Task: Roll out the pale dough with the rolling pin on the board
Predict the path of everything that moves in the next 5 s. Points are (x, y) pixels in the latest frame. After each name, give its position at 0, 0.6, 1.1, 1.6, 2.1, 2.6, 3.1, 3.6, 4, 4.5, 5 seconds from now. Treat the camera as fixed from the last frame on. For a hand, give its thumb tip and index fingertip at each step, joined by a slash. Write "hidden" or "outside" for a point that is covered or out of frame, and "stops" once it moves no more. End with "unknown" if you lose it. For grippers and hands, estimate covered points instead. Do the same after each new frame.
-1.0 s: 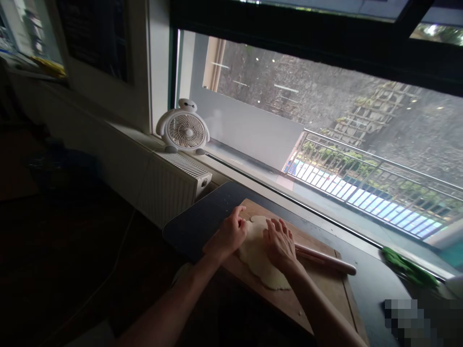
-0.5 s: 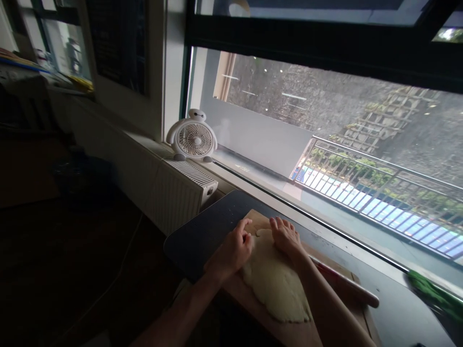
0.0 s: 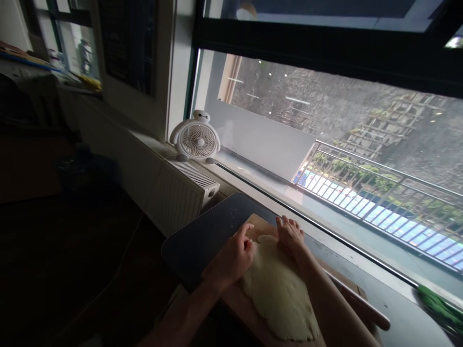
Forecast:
wooden rolling pin with red and white label: (333, 280) (334, 291) (330, 302) (337, 292) (336, 289) (325, 303) (341, 284) (327, 264) (322, 262) (310, 281) (315, 294)
flat sheet of pale dough: (279, 288) (275, 289) (271, 288) (280, 289) (279, 288) (267, 286) (276, 283) (285, 277) (278, 278) (269, 278) (269, 278)
left hand: (250, 242)/(253, 226) (251, 241)/(255, 227) (252, 242)/(255, 227) (252, 242)/(254, 227) (252, 242)/(254, 227) (251, 243)/(255, 228) (274, 238)/(270, 235) (304, 249)/(300, 242) unknown
right hand: (278, 222)/(280, 217) (274, 228)/(279, 222) (267, 240)/(271, 231) (277, 226)/(282, 219) (276, 220)/(281, 215) (261, 234)/(266, 224) (307, 247)/(309, 239) (332, 266)/(329, 275) (341, 284)/(336, 280) (312, 291)/(307, 283) (340, 332)/(333, 309)

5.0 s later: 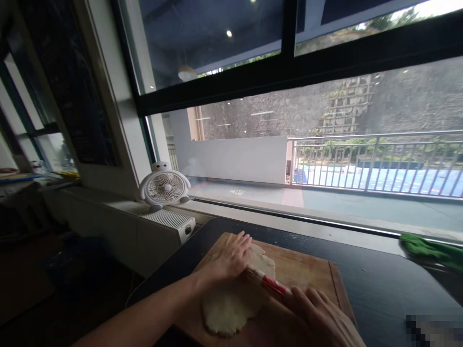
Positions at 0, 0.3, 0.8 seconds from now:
wooden rolling pin with red and white label: (275, 288) (275, 293) (263, 299)
right hand: (299, 316)/(288, 296) (299, 321)/(287, 303) (288, 327)/(274, 309)

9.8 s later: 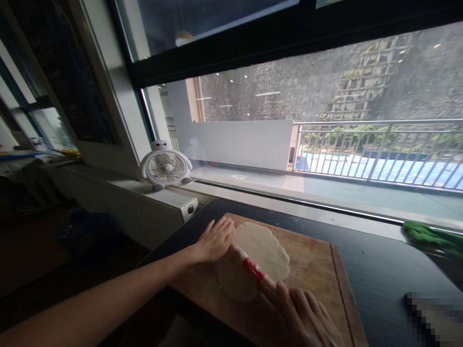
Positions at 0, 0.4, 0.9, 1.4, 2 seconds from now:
wooden rolling pin with red and white label: (256, 272) (278, 257) (268, 270) (272, 264) (280, 255)
left hand: (234, 233)/(235, 223) (270, 211)/(266, 211) (252, 229)/(248, 218) (255, 225)/(255, 217) (272, 209)/(268, 202)
right hand: (292, 307)/(278, 289) (316, 288)/(302, 273) (301, 299)/(288, 283) (306, 294)/(294, 277) (318, 283)/(303, 266)

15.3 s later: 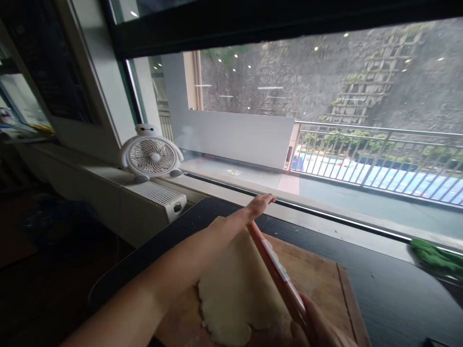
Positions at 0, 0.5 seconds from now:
wooden rolling pin with red and white label: (279, 272) (288, 265)
left hand: (270, 199)/(274, 206) (241, 234)/(235, 233)

